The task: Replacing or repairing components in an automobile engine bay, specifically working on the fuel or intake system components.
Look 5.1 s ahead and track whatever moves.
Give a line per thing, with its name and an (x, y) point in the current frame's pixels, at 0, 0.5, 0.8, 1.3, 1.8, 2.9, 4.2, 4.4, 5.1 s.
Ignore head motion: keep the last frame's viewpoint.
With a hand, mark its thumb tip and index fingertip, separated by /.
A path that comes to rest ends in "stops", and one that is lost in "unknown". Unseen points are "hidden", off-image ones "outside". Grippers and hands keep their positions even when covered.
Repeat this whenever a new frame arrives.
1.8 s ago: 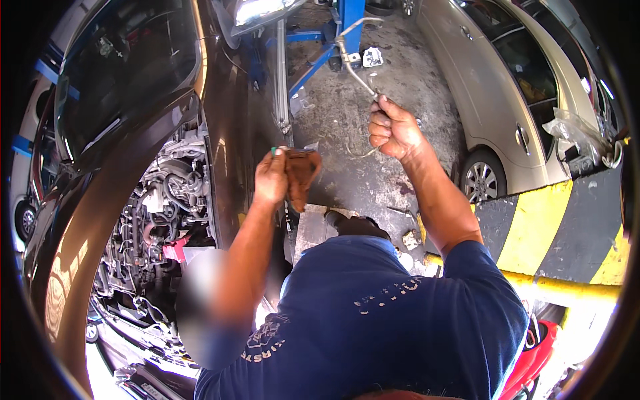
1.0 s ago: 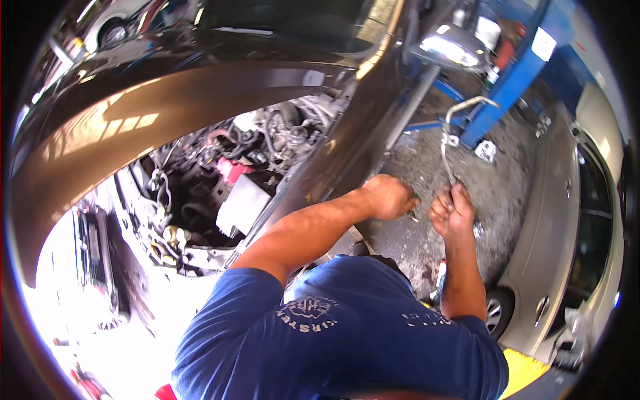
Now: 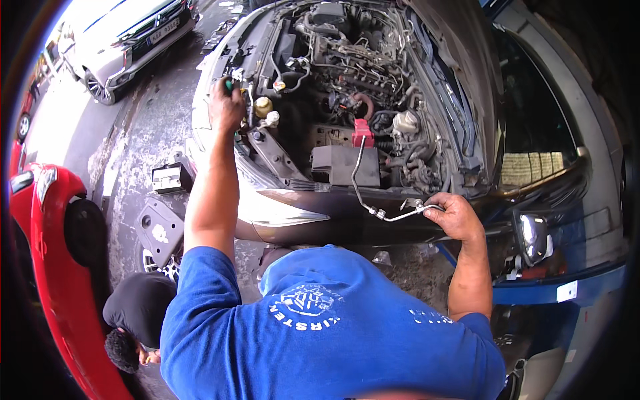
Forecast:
bent metal fuel pipe: (381, 214) (361, 162) (362, 124) (367, 100) (371, 106) (349, 83) (369, 98) (366, 107) (363, 99)
green, white and blue rag: (230, 90) (243, 113) stops
left hand: (243, 85)/(228, 77) (338, 155)/(341, 132) (366, 127)/(366, 127) (372, 93)/(378, 97) (349, 109)/(354, 112) (349, 121)/(342, 109) (337, 123)/(329, 113) (333, 126)/(327, 117) (333, 121)/(324, 112)
right hand: (425, 214)/(427, 209) (387, 147)/(392, 141) (373, 114)/(375, 104) (369, 87)/(371, 89) (371, 75)/(375, 80) (340, 90)/(345, 90) (356, 98)/(361, 100) (363, 99)/(368, 100) (372, 91)/(378, 87)

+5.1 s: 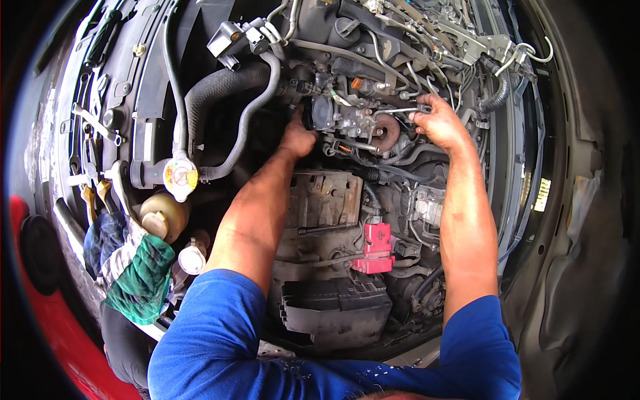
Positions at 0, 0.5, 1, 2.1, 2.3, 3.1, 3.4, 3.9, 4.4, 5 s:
bent metal fuel pipe: (381, 111) (380, 108) (380, 103) (384, 99) (383, 99) stops
left hand: (314, 133)/(298, 106) (311, 131)/(300, 108) (309, 128)/(303, 110) (315, 127)/(307, 110) (313, 126)/(304, 110) (312, 126)/(307, 111) (311, 126)/(301, 110) (310, 125)/(303, 108) (310, 126)/(303, 109) (307, 122)/(301, 109)
right hand: (410, 116)/(417, 101) (422, 109)/(425, 97) (422, 103)/(427, 93) (425, 97)/(429, 94) (426, 99)/(434, 101) (421, 99)/(427, 97) (420, 97)/(426, 98) (424, 96)/(422, 105) stops

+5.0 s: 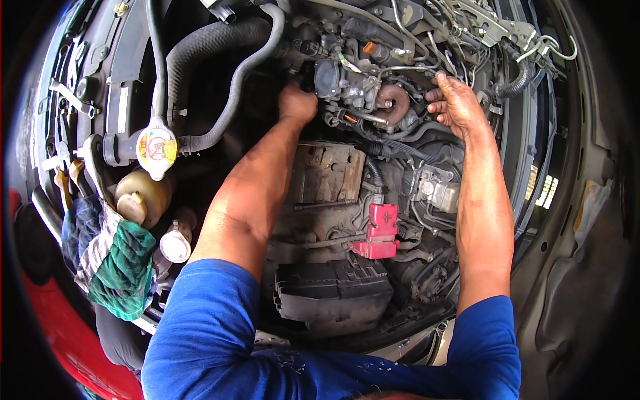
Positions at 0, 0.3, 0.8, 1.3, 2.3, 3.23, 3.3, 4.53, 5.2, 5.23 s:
left hand: (307, 91)/(302, 76) (309, 93)/(308, 82) (312, 93)/(302, 78) (319, 100)/(310, 83) (313, 94)/(305, 69) (310, 95)/(304, 81) (316, 98)/(309, 87) (253, 290)/(220, 256) (149, 260)/(93, 245) (146, 259)/(92, 245)

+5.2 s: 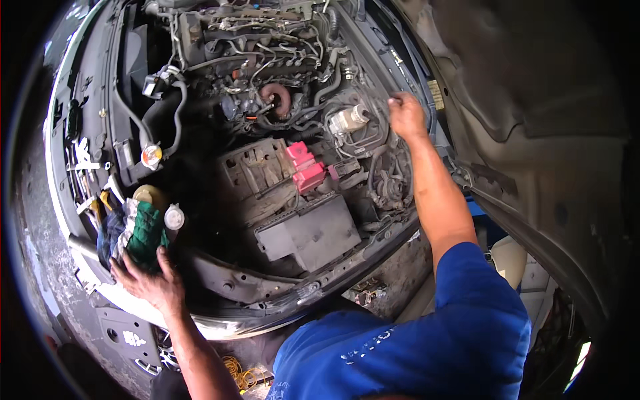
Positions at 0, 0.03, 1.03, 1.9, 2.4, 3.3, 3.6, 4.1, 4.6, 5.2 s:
right hand: (386, 99)/(389, 93) (395, 100)/(398, 94) (416, 88)/(416, 86) (414, 83)/(420, 81) (258, 126)/(257, 126) stops

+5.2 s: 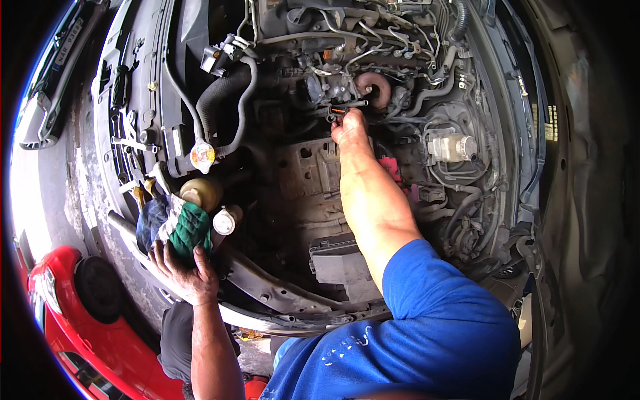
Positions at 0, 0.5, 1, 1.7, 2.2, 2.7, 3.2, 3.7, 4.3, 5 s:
small dark bolt: hidden hidden hidden hidden hidden hidden hidden hidden (462, 148) (345, 145)
left hand: (198, 246)/(164, 240) (198, 246)/(163, 239) (198, 245)/(164, 239) (198, 246)/(165, 240) (200, 244)/(166, 237) (193, 244)/(162, 239) (193, 241)/(161, 236) (194, 243)/(163, 237) (228, 265)/(200, 246) (342, 148)/(345, 145)
right hand: (348, 108)/(346, 107) (349, 108)/(347, 107) (349, 107)/(347, 107) (351, 106)/(346, 102) (353, 105)/(348, 100) (367, 102)/(359, 99) (531, 127)/(531, 123) (529, 120)/(529, 112) (460, 153)/(464, 143) (399, 154)/(405, 142)

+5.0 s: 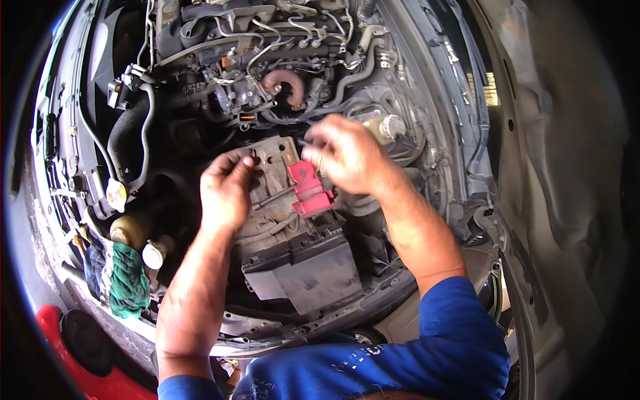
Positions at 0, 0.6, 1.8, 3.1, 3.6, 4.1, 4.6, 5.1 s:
small dark bolt: (253, 154) (226, 105) hidden hidden hidden hidden hidden hidden
left hand: (249, 157)/(253, 154) (235, 99)/(229, 94) (251, 97)/(248, 94) (253, 97)/(251, 93) (249, 95)/(244, 92) (249, 97)/(245, 91) stops
right hand: (308, 152)/(314, 137) (264, 88)/(270, 77) stops

